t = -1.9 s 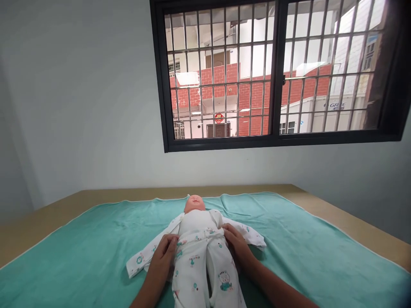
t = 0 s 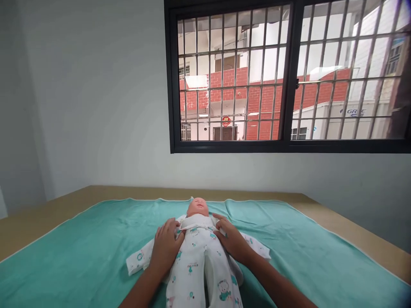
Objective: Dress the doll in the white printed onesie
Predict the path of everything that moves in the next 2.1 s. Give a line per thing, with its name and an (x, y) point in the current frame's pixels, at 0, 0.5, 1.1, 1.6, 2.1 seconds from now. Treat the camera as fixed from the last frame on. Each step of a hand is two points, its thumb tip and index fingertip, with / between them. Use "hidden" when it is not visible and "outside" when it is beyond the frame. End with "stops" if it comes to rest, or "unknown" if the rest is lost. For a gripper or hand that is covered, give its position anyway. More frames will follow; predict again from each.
left hand: (182, 230)/(181, 230) (175, 230)/(179, 233) (176, 228)/(179, 228) (183, 234)/(183, 242) (175, 232)/(171, 238)
right hand: (216, 231)/(217, 233) (209, 219)/(213, 226) (214, 218)/(215, 225) (214, 223)/(221, 232) (204, 226)/(208, 230)

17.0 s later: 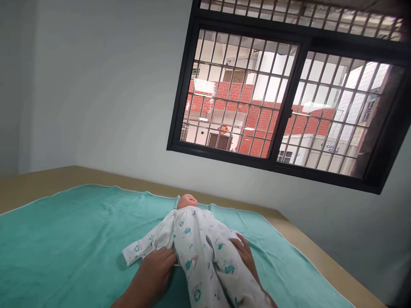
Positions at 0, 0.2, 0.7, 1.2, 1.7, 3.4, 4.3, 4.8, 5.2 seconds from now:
white printed onesie: (199, 244) (198, 248) (197, 250) (194, 255) (193, 257) (194, 249) (184, 225) (195, 236) (196, 246)
left hand: (169, 263)/(175, 270) (169, 276)/(176, 282) (156, 245)/(154, 244) (153, 254)/(147, 248) (149, 253)/(147, 252) (159, 240)/(160, 244) (175, 209)/(177, 209) (201, 203)/(199, 206) (201, 207)/(198, 207)
right hand: (226, 246)/(223, 249) (246, 253)/(240, 264) (249, 258)/(246, 262) (216, 256)/(219, 264) (236, 255)/(240, 259) (229, 235)/(223, 243) (199, 205)/(197, 212) (200, 204)/(199, 208) (198, 206)/(201, 211)

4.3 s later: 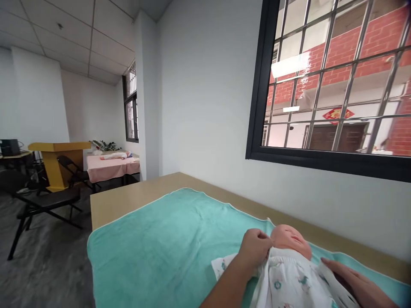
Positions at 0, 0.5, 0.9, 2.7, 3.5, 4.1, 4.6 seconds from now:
white printed onesie: (290, 282) outside outside outside outside stops
left hand: (270, 247)/(273, 248) (326, 260)/(323, 265) (327, 266)/(319, 265) (324, 265)/(319, 260) (324, 268)/(313, 253) (317, 271)/(308, 252) (317, 270)/(306, 252)
right hand: (318, 259)/(314, 268) (325, 261)/(323, 267) (320, 263)/(327, 274) (314, 270)/(309, 267) (314, 272)/(312, 265) (315, 272)/(314, 267) (312, 270)/(318, 274)

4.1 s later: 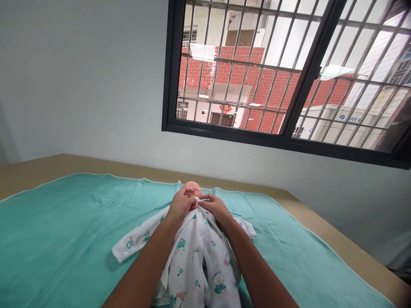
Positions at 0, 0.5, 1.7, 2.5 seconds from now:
left hand: (198, 201)/(196, 191) (198, 201)/(195, 192) (198, 202)/(199, 200) (195, 204)/(201, 201)

